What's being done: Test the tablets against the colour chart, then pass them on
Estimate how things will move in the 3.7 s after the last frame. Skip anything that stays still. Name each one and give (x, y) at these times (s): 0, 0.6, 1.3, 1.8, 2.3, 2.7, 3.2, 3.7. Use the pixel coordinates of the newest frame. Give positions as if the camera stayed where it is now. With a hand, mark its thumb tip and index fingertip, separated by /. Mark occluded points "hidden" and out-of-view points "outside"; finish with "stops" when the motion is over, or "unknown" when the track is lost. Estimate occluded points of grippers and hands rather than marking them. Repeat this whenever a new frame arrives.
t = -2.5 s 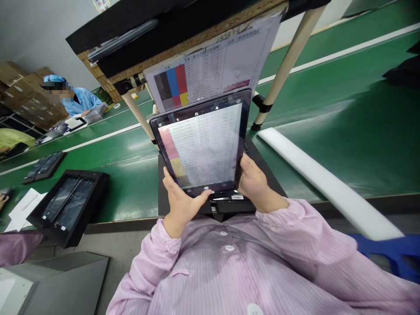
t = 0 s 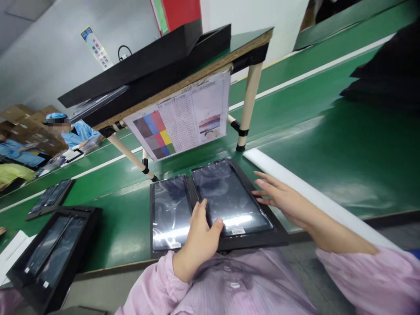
black tablet in plastic film: (228, 199) (229, 188) (191, 177) (193, 173) (190, 185) (196, 199) (234, 203) (232, 204)
left hand: (218, 218)/(204, 201) (202, 225)/(180, 193) (198, 225)/(150, 209) (198, 225)/(151, 209) (156, 227)/(150, 205) (160, 213)/(158, 195) (203, 205)/(198, 193) (172, 224)/(175, 212)
right hand: (255, 179)/(253, 173) (247, 196)/(268, 157) (227, 175)/(206, 177) (224, 174)/(203, 172) (226, 175)/(200, 174) (234, 180)/(219, 143) (255, 160)/(237, 156) (226, 203)/(219, 198)

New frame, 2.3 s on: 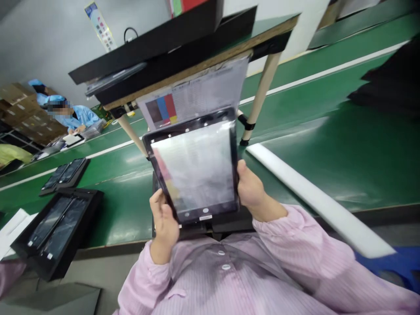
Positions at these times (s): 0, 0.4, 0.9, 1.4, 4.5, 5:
black tablet in plastic film: (196, 171) (202, 184) (235, 192) stops
flat black tray: (64, 176) (64, 176) (64, 176) (64, 176) hidden (110, 163)
black tablet in plastic film: (56, 178) (56, 178) (56, 178) (56, 178) hidden (101, 158)
black tablet in plastic film: (72, 171) (72, 171) (72, 171) (72, 171) hidden (113, 158)
left hand: (165, 203)/(158, 186) (169, 192)/(165, 177) (208, 189)/(202, 180) (176, 205)/(179, 196) unknown
right hand: (237, 158)/(209, 160) (250, 158)/(235, 126) (263, 149)/(244, 147) (230, 189)/(223, 185) unknown

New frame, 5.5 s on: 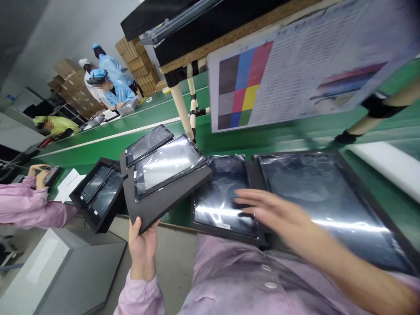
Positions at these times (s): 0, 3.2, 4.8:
flat black tray: (164, 171) (265, 192) (265, 192)
black tablet in plastic film: (148, 145) (220, 182) (220, 182)
black tablet in plastic film: (168, 166) (311, 187) (311, 187)
long white foam strip: (392, 166) (393, 194) hidden
left hand: (140, 215)/(137, 206) (241, 224)/(257, 220) (245, 227)/(247, 212)
right hand: (234, 216)/(226, 194) outside/(394, 186) unknown

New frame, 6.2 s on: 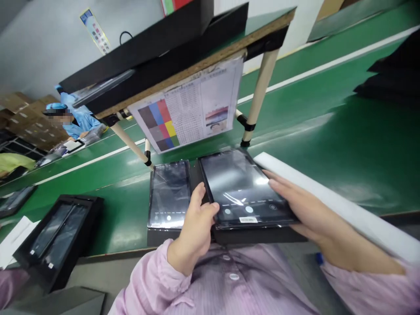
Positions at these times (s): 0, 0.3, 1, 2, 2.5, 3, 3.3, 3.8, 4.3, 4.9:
black tablet in plastic film: (169, 195) (169, 195) (169, 195) (169, 195) (169, 195) (169, 195) (171, 196) (169, 195) (174, 171) (189, 168)
black tablet in plastic film: (244, 188) (217, 175) (192, 168) (209, 201) (245, 196) (237, 192) stops
left hand: (216, 203)/(203, 183) (202, 211)/(171, 184) (199, 213)/(155, 195) (162, 206)/(160, 191) (203, 190)/(199, 181) (173, 225)/(162, 194) (160, 225)/(144, 195) (148, 203)/(152, 194) (149, 203)/(146, 190) (195, 210)/(150, 187)

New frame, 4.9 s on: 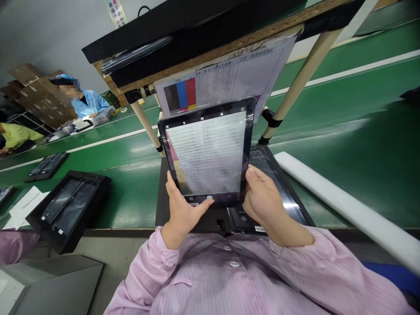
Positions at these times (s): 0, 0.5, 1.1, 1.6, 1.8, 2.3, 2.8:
black tablet in plastic film: (209, 156) (209, 155) (210, 176) (188, 190) (182, 191) (188, 187) (188, 187)
left hand: (212, 197)/(167, 170) (210, 197)/(169, 172) (174, 185)/(170, 172) (161, 187)/(161, 178) (157, 186)/(160, 182) (177, 190)/(179, 183) (190, 195)/(194, 187)
right hand: (245, 166)/(232, 165) (243, 166)/(230, 164) (254, 163)/(258, 120) (294, 161)/(289, 128) (273, 181)/(253, 174) (275, 184)/(257, 174) (289, 188)/(274, 188)

